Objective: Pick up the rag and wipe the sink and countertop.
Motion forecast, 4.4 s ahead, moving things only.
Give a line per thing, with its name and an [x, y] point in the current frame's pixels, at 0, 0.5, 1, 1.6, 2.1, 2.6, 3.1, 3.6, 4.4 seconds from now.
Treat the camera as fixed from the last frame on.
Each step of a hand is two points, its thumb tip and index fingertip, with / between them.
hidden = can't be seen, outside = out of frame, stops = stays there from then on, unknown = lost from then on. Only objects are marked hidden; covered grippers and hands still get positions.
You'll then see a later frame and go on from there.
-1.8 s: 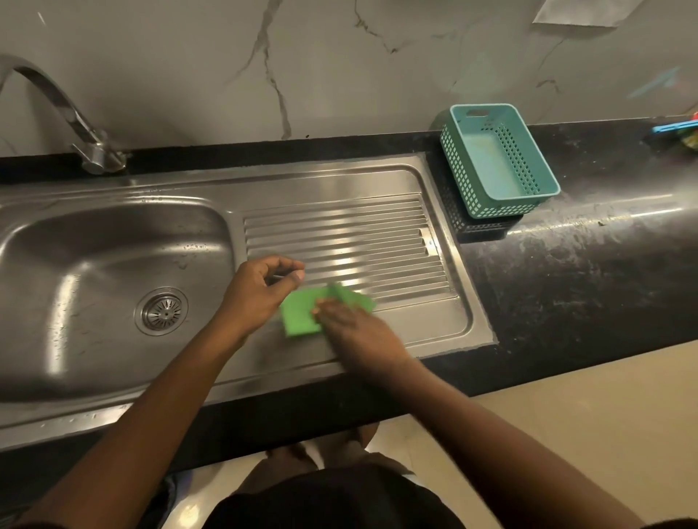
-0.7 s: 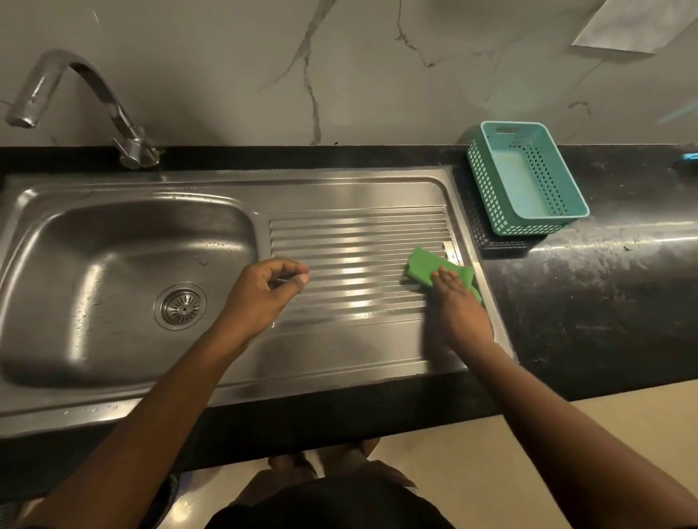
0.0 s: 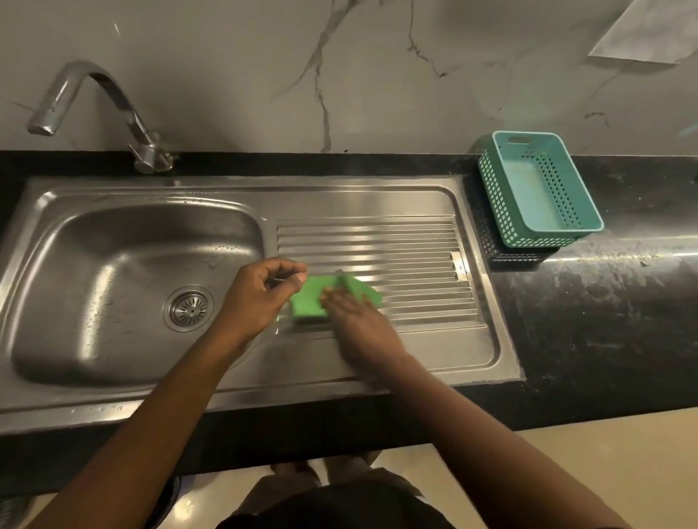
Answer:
green rag: [334, 294] [369, 270] [362, 265] [293, 258] [443, 249] [318, 244] [443, 225] [286, 240] [408, 212]
left hand: [302, 277]/[307, 270] [310, 274]/[314, 267] [313, 272]/[316, 266] [276, 273]/[281, 264] [292, 268]/[296, 262] [292, 264]/[296, 258] [293, 264]/[298, 256] [274, 263]/[277, 256] [284, 271]/[289, 263]
right hand: [344, 322]/[324, 294] [358, 296]/[365, 266] [372, 295]/[358, 269] [276, 289]/[270, 258] [436, 272]/[435, 255] [311, 273]/[303, 246] [440, 252]/[444, 238] [262, 278]/[266, 244] [371, 224]/[401, 211]

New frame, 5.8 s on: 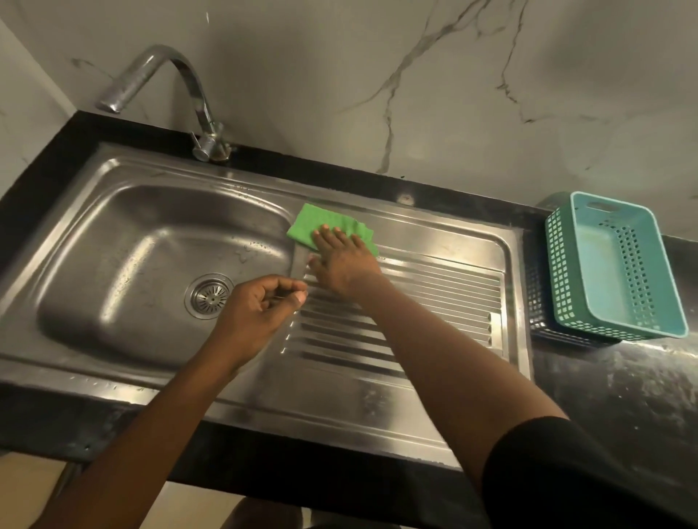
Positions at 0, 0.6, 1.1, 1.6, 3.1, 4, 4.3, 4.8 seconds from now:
green rag: [332, 229] [489, 236] [374, 207] [403, 217] [331, 381] [388, 433] [352, 434] [111, 382]
left hand: [299, 297]/[306, 288] [325, 299]/[330, 292] [282, 303]/[288, 295] [266, 318]/[272, 310] [181, 335]/[193, 324] [197, 331]/[205, 325] [166, 336]/[172, 328] [61, 321]/[65, 312]
right hand: [310, 253]/[319, 229] [504, 254]/[505, 261] [368, 233]/[363, 224] [414, 247]/[403, 218] [333, 418]/[297, 386] [394, 466]/[352, 432] [345, 467]/[309, 431] [63, 423]/[67, 384]

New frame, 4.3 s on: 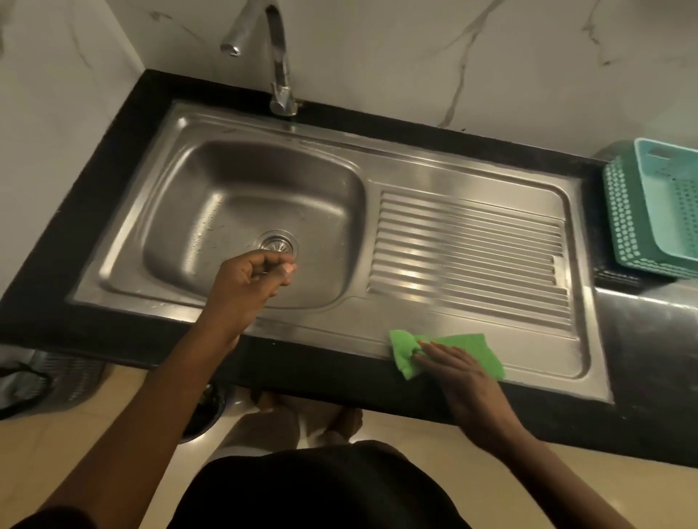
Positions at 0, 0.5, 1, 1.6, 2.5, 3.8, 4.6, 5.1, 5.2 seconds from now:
green rag: [447, 354] [229, 312] [278, 322] [119, 290] [128, 197] [126, 177] [217, 115] [360, 152] [343, 153]
left hand: [288, 266]/[293, 259] [202, 250]/[206, 242] [125, 230]/[129, 223] [46, 235]/[54, 227] [58, 230]/[63, 222] [76, 202]/[80, 193] [117, 192]/[120, 185] [142, 205]/[146, 194] [144, 206]/[150, 196]
right hand: [438, 384]/[411, 351] [197, 344]/[190, 314] [271, 365]/[252, 329] [96, 330]/[91, 296] [103, 246]/[118, 230] [114, 218]/[128, 181] [196, 143]/[218, 117] [321, 156]/[363, 152] [291, 150]/[334, 149]

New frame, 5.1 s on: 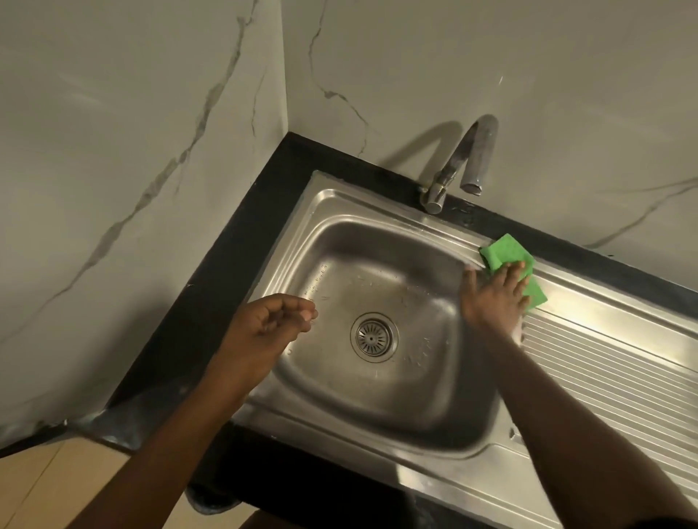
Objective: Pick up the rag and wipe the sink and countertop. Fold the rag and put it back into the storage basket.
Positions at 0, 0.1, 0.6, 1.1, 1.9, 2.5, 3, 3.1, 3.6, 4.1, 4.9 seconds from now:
green rag: [513, 270] [493, 267] [379, 216] [516, 289] [548, 296] [439, 234] [304, 212] [294, 232] [263, 394] [428, 471] outside
left hand: [305, 317]/[315, 308] [307, 318]/[316, 309] [296, 312]/[306, 304] [328, 314]/[340, 308] [311, 324]/[322, 317] [292, 331]/[300, 322] [247, 350]/[253, 339] [250, 347]/[253, 337] [273, 355]/[281, 344] [351, 409]/[366, 405] outside
right hand: [469, 267]/[508, 266] [436, 252]/[476, 255] [361, 258]/[367, 211] [511, 306]/[524, 307] [567, 305]/[570, 302] [441, 247]/[447, 239] [311, 218]/[314, 216] [306, 238]/[303, 230] [278, 395]/[270, 380] [457, 486]/[425, 456] outside

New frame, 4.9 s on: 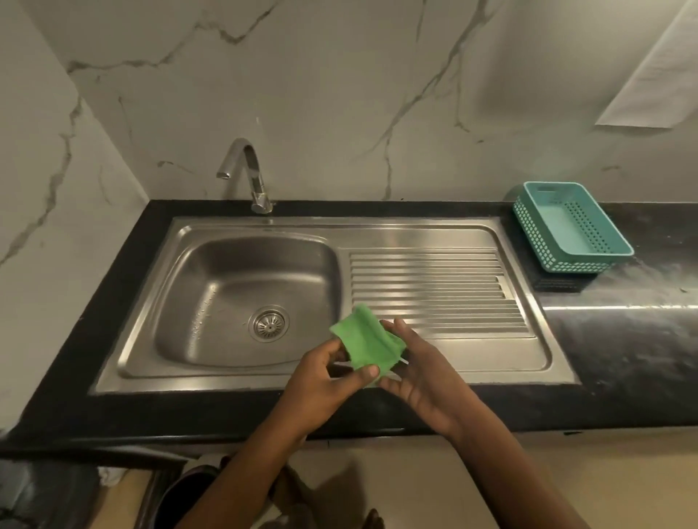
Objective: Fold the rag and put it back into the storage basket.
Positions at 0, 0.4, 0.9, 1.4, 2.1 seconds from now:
green rag: [369, 342] [381, 326] [440, 306] [585, 286] [607, 221]
left hand: [375, 366]/[369, 341] [376, 328]/[379, 313] [442, 289]/[456, 275] [573, 298]/[578, 250] [596, 231]/[578, 209]
right hand: [392, 326]/[373, 326] [399, 350]/[396, 329] [464, 306]/[453, 294] [598, 272]/[595, 259] [625, 221]/[615, 194]

